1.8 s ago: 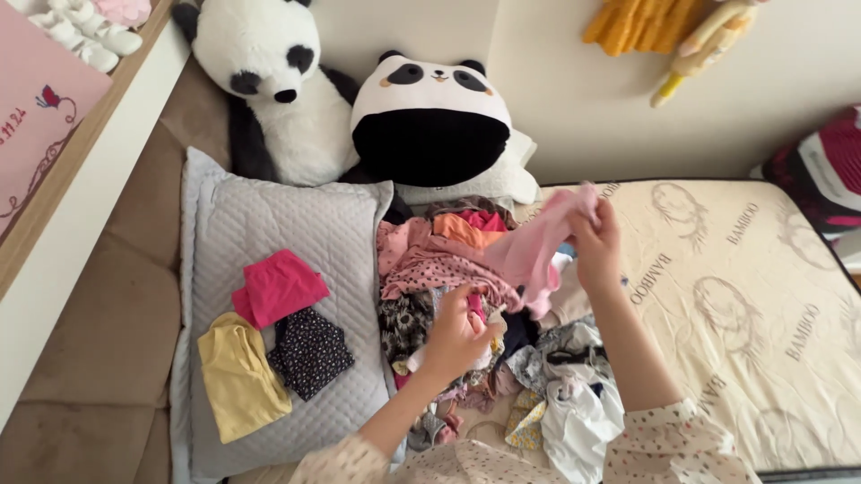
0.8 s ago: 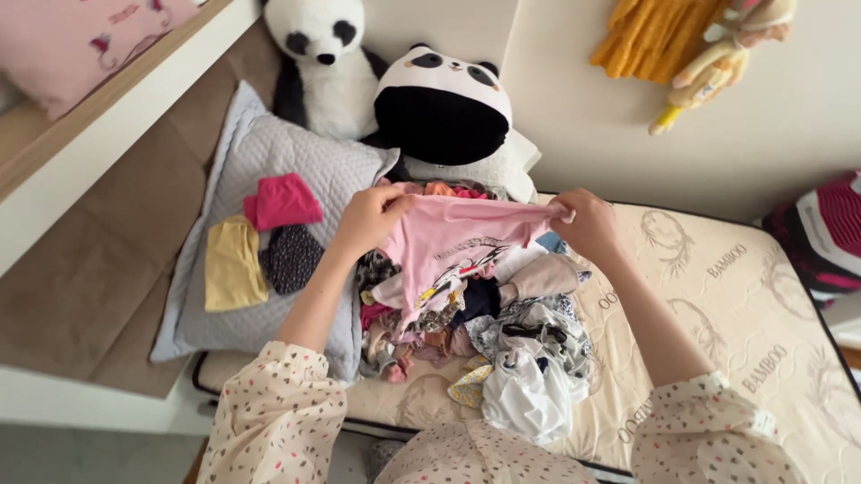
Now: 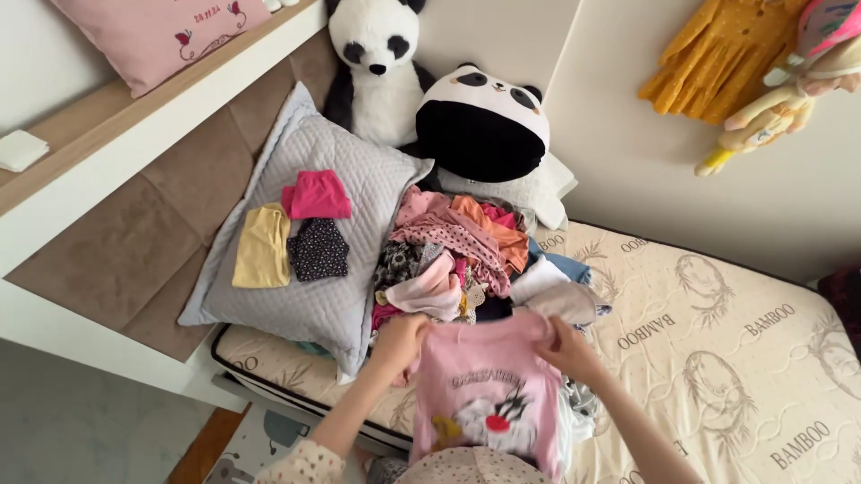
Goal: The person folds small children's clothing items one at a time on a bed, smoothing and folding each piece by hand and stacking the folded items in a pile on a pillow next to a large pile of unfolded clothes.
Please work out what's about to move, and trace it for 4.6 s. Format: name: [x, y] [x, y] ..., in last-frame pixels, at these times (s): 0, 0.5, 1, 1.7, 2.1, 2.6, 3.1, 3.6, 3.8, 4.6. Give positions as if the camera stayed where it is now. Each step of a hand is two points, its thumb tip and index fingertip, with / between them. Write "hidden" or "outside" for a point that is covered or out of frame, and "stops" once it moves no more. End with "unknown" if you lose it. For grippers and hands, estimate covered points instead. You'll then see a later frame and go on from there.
pink Looney Tunes T-shirt: [487, 390] [510, 250] [508, 268] [526, 331] [525, 352] [495, 312] [454, 401] [407, 375] [386, 379] [309, 229]
left hand: [429, 328]/[429, 327] [434, 228]/[436, 219] [440, 172]/[434, 169] [437, 232]/[447, 225] [497, 240]/[517, 234] [465, 296]/[473, 271] [399, 420]/[440, 433] [397, 414]/[402, 412] [373, 393]/[368, 403] [313, 273]/[307, 274]
right hand: [538, 344]/[542, 322] [594, 249]/[592, 232] [605, 190]/[594, 183] [578, 297]/[580, 292] [525, 262]/[528, 239] [504, 292]/[497, 271] [505, 380]/[461, 405] [445, 385]/[439, 389] [422, 368]/[427, 376] [354, 259]/[362, 265]

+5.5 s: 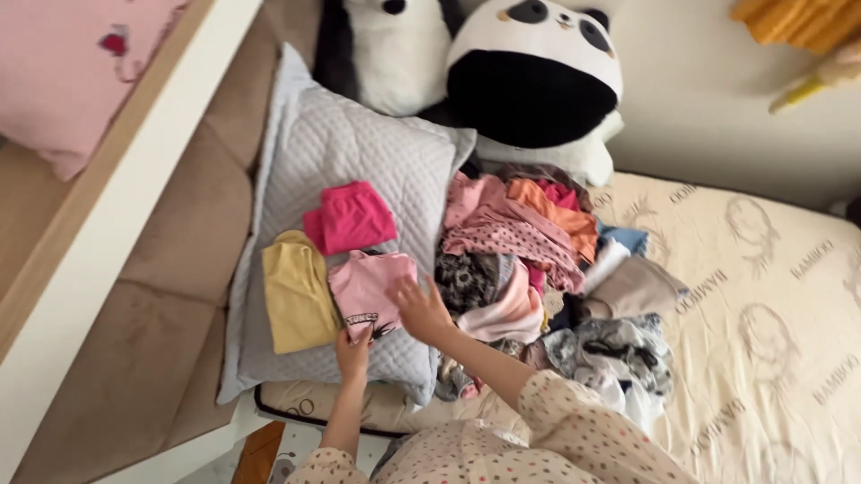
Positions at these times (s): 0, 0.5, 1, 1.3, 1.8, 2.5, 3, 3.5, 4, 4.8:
pink Looney Tunes T-shirt: [370, 290] [418, 374] stops
gray floral leggings: [503, 272] [503, 272] [529, 272] [537, 273] [644, 194] [674, 454] [717, 454] [694, 459] [730, 465] [669, 482]
left hand: [370, 327]/[363, 327] [435, 350]/[435, 352] [547, 268]/[542, 269] [551, 278]/[537, 281] [640, 212]/[634, 190] outside/[767, 476] [680, 421]/[678, 358] [722, 437]/[745, 390] [684, 440]/[673, 413] [694, 419]/[678, 402]
right hand: [408, 312]/[394, 288] [530, 387]/[528, 381] [639, 435]/[634, 433] [667, 445]/[661, 440] [687, 411]/[672, 406] [645, 415]/[630, 381] [691, 416]/[692, 372] [742, 407]/[724, 368] [799, 414]/[787, 390] [744, 344]/[750, 331]

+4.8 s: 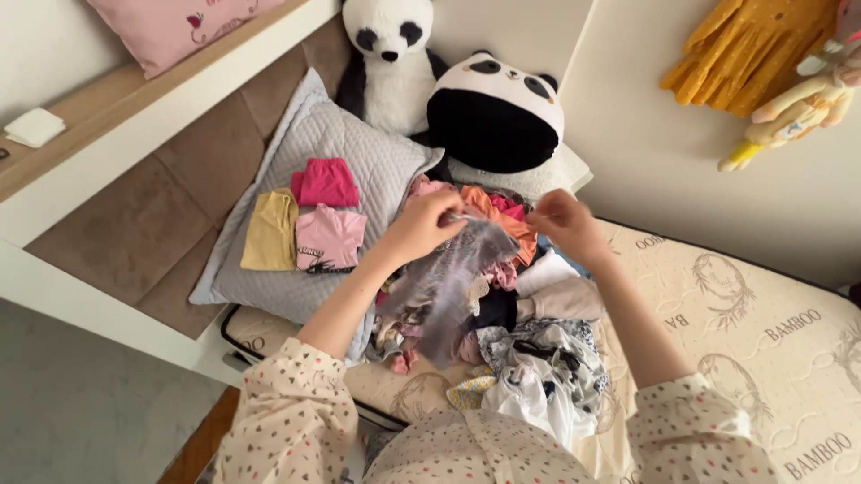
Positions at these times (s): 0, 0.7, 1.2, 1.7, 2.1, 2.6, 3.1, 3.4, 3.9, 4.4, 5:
gray floral leggings: [451, 276] [452, 290] [479, 245] [482, 234] [493, 248] [487, 232] [444, 320] [444, 314] [401, 286] [341, 179] [339, 185]
left hand: [463, 224]/[455, 213] [413, 256]/[414, 227] [481, 242]/[473, 223] [440, 243]/[437, 228] [461, 272]/[468, 250] [434, 270]/[429, 264] [384, 255]/[432, 259] [429, 308]/[437, 280] [382, 297]/[397, 279] [329, 177]/[337, 182] [321, 184]/[310, 180]
right hand: [536, 215]/[543, 209] [513, 263]/[502, 242] [499, 218]/[498, 210] [510, 202]/[503, 173] [523, 203]/[509, 177] [508, 187]/[494, 166] [515, 364]/[484, 336] [495, 320]/[475, 307] [416, 246]/[422, 223] [464, 268]/[461, 266] [472, 271]/[471, 271]

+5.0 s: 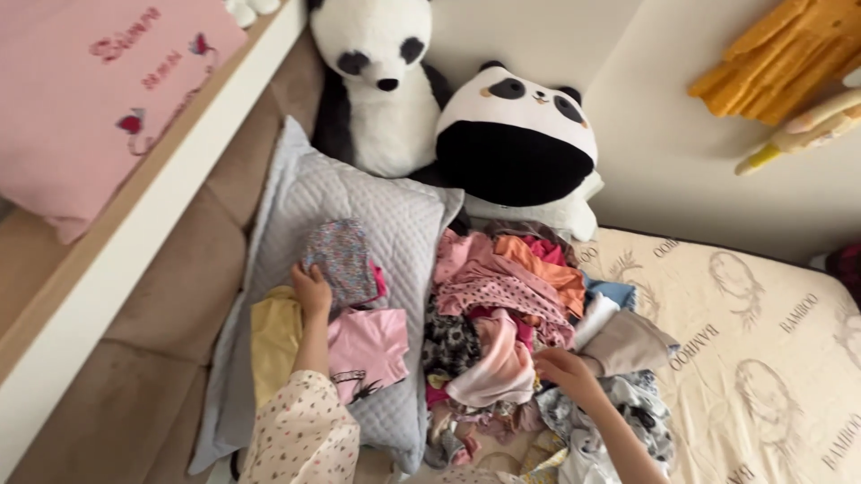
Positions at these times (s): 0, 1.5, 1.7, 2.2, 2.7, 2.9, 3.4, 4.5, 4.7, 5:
gray floral leggings: [340, 261] [331, 243] stops
pink polka-dot shirt: [514, 298] [531, 389] [551, 397] [669, 392] [675, 382] [669, 380] [675, 389] [611, 403] outside outside
left hand: [315, 263]/[297, 258] [569, 346]/[568, 328] [615, 383]/[613, 345] [602, 378]/[580, 349] [684, 373]/[663, 355] [689, 373]/[671, 356] [699, 417]/[681, 409] [620, 427]/[596, 382] outside outside
right hand: [542, 359]/[535, 354] [594, 387]/[613, 325] [605, 388]/[611, 318] [792, 341]/[798, 322] [822, 321]/[829, 305] [827, 309]/[831, 296] [808, 319]/[787, 313] [713, 398]/[685, 382] outside outside

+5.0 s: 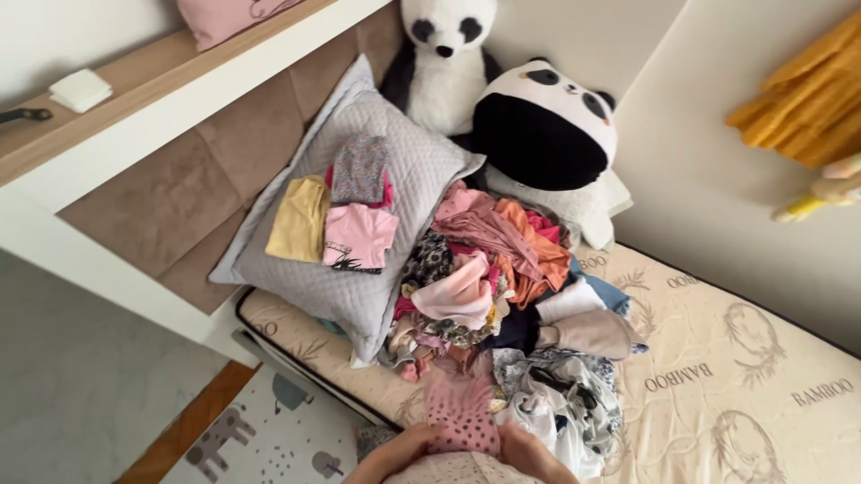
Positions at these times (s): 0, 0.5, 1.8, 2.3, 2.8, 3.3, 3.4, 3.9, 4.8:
pink polka-dot shirt: [461, 407] [427, 377] [355, 227] [369, 223] stops
orange pants: [535, 254] [535, 254] [535, 254] [535, 254] [535, 254] [535, 254] [535, 254] [530, 262] [561, 316]
left hand: [443, 425]/[460, 429] [410, 392]/[406, 387] [337, 241]/[320, 233] [400, 253]/[396, 233] [489, 254]/[488, 247] [531, 262]/[529, 262] [540, 280]/[544, 269] [533, 290]/[537, 278] [549, 274]/[558, 267]
right hand: [512, 414]/[472, 420] [455, 385]/[454, 372] [375, 266]/[376, 262] [435, 334]/[438, 333] [516, 356]/[517, 353] [566, 352]/[565, 348] [565, 349]/[564, 345] [574, 356]/[574, 351] [581, 309]/[587, 277]

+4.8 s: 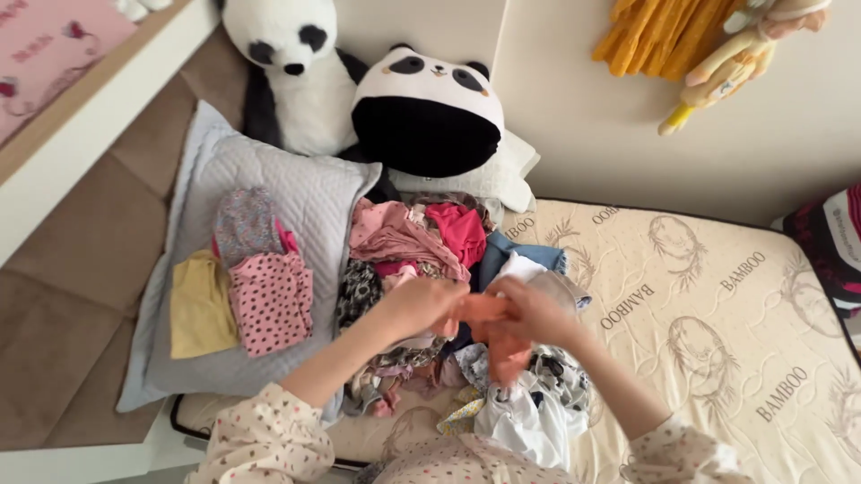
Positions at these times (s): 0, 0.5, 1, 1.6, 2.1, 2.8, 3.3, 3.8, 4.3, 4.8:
orange pants: [492, 329] [470, 312] [511, 286] [465, 434] [470, 313] [490, 292] [498, 278] [497, 278] [438, 267] [414, 387]
left hand: [453, 309]/[460, 297] [433, 291]/[459, 274] [441, 259]/[455, 238] [429, 430]/[435, 421] [466, 325]/[459, 313] [425, 325]/[434, 319] [441, 313]/[456, 315] [425, 317]/[421, 300] [374, 321]/[368, 312] [335, 324]/[375, 309]
right hand: [497, 331]/[492, 294] [543, 326]/[535, 292] [607, 259]/[589, 244] [530, 434]/[530, 422] [482, 338]/[482, 307] [535, 267]/[534, 239] [540, 265]/[541, 239] [563, 267]/[556, 240] [444, 233]/[436, 212] outside

